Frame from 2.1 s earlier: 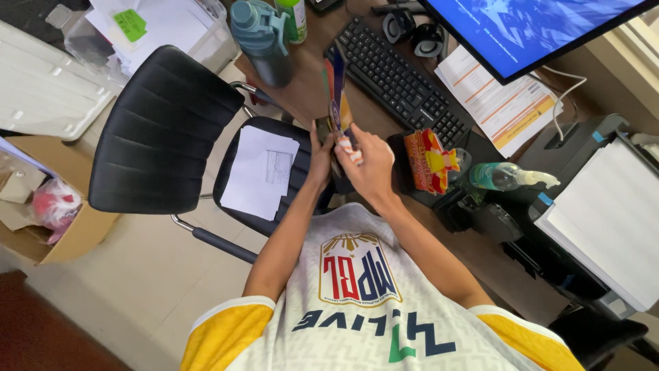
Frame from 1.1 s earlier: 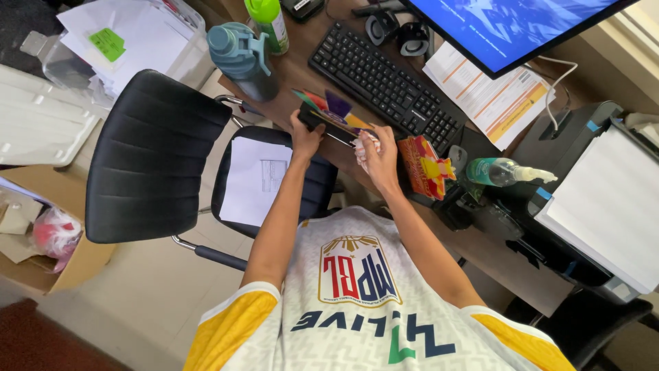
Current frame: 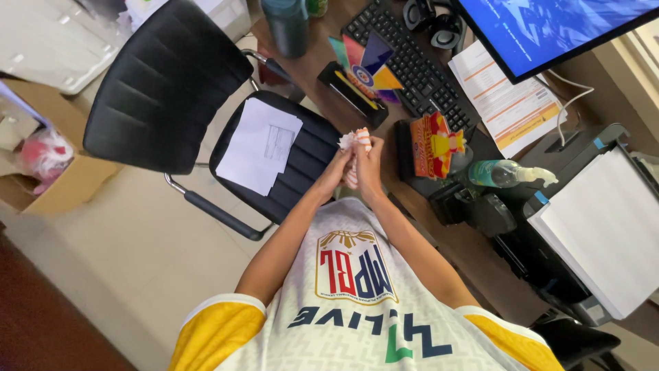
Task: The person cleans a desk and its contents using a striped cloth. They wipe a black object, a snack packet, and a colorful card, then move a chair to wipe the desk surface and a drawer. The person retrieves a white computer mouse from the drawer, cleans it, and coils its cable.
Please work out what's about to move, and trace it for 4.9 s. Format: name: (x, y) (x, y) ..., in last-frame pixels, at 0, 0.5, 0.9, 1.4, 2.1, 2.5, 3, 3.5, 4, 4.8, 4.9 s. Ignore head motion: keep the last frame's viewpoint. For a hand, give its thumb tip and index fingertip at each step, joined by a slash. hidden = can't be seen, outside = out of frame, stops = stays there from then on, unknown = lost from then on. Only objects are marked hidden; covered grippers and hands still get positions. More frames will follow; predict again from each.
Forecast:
orange-and-white striped cloth: (354, 153) (339, 241) (297, 272) (147, 298) (60, 221) (39, 149) (56, 94) (90, 85) (93, 91) (47, 42) (32, 29)
left hand: (350, 148)/(357, 154) (330, 231)/(342, 243) (284, 266)/(295, 256) (137, 307)/(140, 301) (34, 225)/(32, 223) (11, 151)/(2, 146) (33, 92)/(27, 80) (55, 87)/(62, 60) (50, 92)/(54, 61) (17, 18)/(27, 27) (1, 1)/(15, 14)
right hand: (357, 143)/(364, 140) (339, 233)/(341, 225) (299, 271)/(301, 259) (154, 295)/(153, 292) (76, 207)/(77, 201) (51, 149)/(59, 136) (58, 94)/(71, 85) (86, 97)/(118, 99) (95, 104)/(134, 113) (40, 56)/(64, 55) (28, 43)/(55, 45)

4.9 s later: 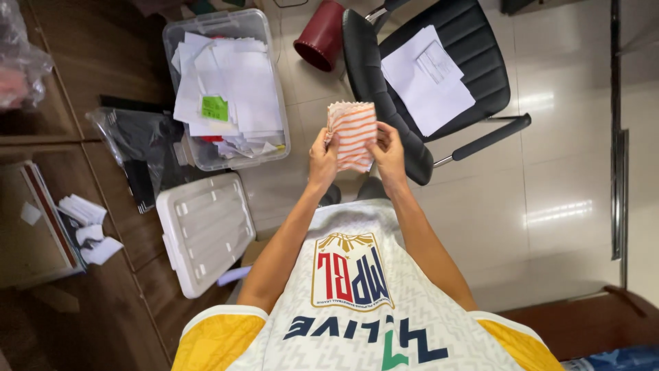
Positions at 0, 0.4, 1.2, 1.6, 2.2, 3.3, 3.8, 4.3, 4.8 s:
orange-and-white striped cloth: (352, 134) (339, 111) outside outside hidden outside outside stops
left hand: (337, 132)/(340, 135) (323, 101)/(330, 106) outside outside outside outside outside outside (364, 18)/(349, 4)
right hand: (367, 141)/(375, 124) (354, 114)/(356, 104) outside outside outside outside outside outside (425, 146)/(445, 150)

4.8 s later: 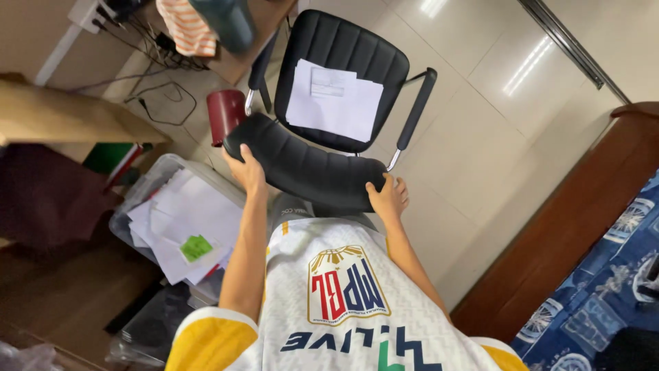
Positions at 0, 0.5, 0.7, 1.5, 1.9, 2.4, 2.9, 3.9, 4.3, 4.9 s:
orange-and-white striped cloth: (187, 27) (187, 27) (187, 27) (187, 27) (187, 27) (187, 27) (187, 27) (242, 111) (405, 136) (539, 82)
black ribbed office chair: (327, 124) (331, 129) (340, 125) (354, 125) (354, 126) (354, 126) (392, 30) stops
left hand: (243, 146)/(224, 143) (255, 163)/(234, 158) (274, 172)/(252, 169) (332, 191)/(302, 202) (331, 189)/(303, 189) (381, 164)/(370, 152) (274, 136)/(265, 123) (237, 114)/(233, 120) (399, 138)/(398, 120) (555, 68)/(557, 49)
right hand: (368, 185)/(386, 173) (391, 196)/(395, 194) (409, 188)/(415, 186) (466, 157)/(466, 168) (450, 153)/(455, 143) (413, 165)/(411, 151) (288, 135)/(274, 113) (262, 116)/(255, 98) (428, 161)/(431, 117) (584, 64)/(577, 60)

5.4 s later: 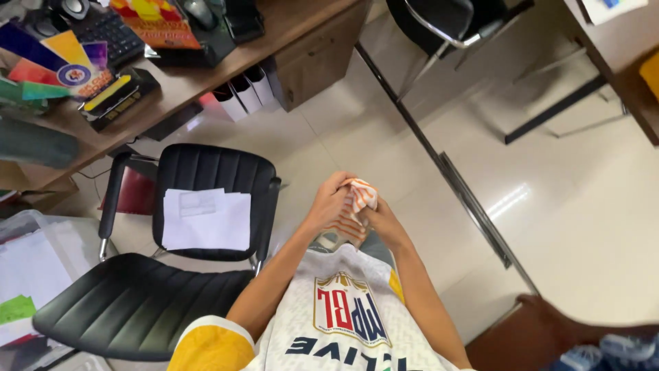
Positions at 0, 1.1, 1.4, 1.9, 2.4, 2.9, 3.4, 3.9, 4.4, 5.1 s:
orange-and-white striped cloth: (356, 206) (342, 54) (357, 19) (319, 48) (318, 47) (294, 51) (352, 26) (343, 23) (342, 31) (297, 53)
left hand: (347, 187)/(355, 179) (331, 65)/(321, 52) (326, 67)/(312, 52) (320, 72)/(306, 55) (308, 78)/(292, 64) (310, 80)/(294, 66) (340, 70)/(334, 52) (348, 62)/(338, 42) (347, 58)/(333, 45) (315, 74)/(299, 68)
right hand: (360, 205)/(355, 192) (350, 53)/(353, 41) (359, 36)/(363, 22) (326, 63)/(320, 51) (326, 61)/(320, 48) (299, 65)/(295, 58) (355, 38)/(352, 27) (346, 45)/(344, 26) (337, 47)/(349, 24) (308, 74)/(296, 62)

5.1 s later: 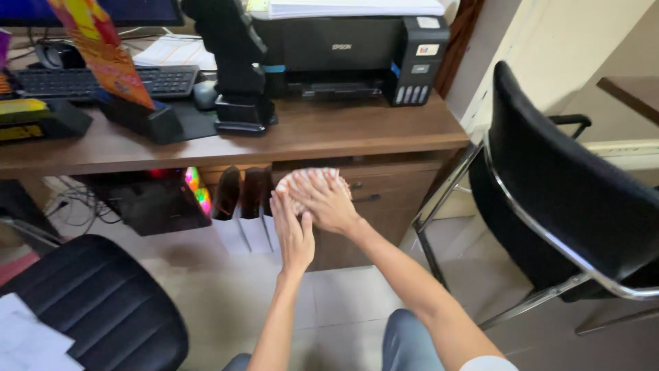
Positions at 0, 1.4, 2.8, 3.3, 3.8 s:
orange-and-white striped cloth: (311, 187) (418, 191) (287, 205) (372, 220) (416, 176)
left hand: (309, 213)/(285, 192) (405, 227)/(397, 203) (291, 233)/(271, 216) (336, 248)/(324, 230) (377, 239)/(367, 218)
right hand: (306, 213)/(290, 186) (400, 193)/(421, 190) (284, 223)/(271, 204) (360, 235)/(367, 216) (402, 189)/(421, 170)

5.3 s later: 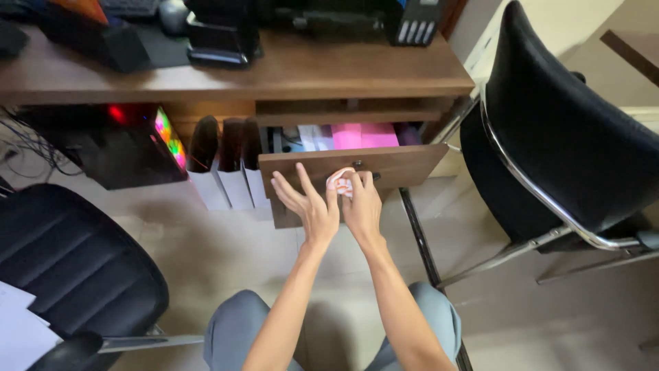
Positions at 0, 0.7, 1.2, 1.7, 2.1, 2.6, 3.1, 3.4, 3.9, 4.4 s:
orange-and-white striped cloth: (343, 182) (351, 219) (356, 246) (393, 240) (385, 195) (380, 182) (381, 181) (382, 179) (353, 171) (349, 167)
wooden drawer with black handle: (353, 168) (359, 196) (361, 223) (364, 222) stops
stack of white envelopes: (315, 138) (315, 138) (315, 138) (315, 138) (315, 138) (329, 155) (328, 155) (327, 165) stops
left hand: (332, 184)/(297, 164) (331, 207)/(296, 192) (347, 220)/(327, 215) (347, 220)/(329, 213) (340, 217)/(333, 208) (325, 185)/(311, 201) (341, 193)/(325, 182) (353, 203)/(334, 201) (302, 167)/(300, 161) (302, 157)/(297, 152)
right hand: (344, 194)/(346, 177) (353, 228)/(355, 210) (357, 253)/(361, 235) (385, 248)/(391, 230) (387, 206)/(392, 185) (386, 184)/(386, 175) (386, 185)/(387, 169) (386, 187)/(389, 170) (360, 175)/(363, 168) (355, 172)/(358, 167)

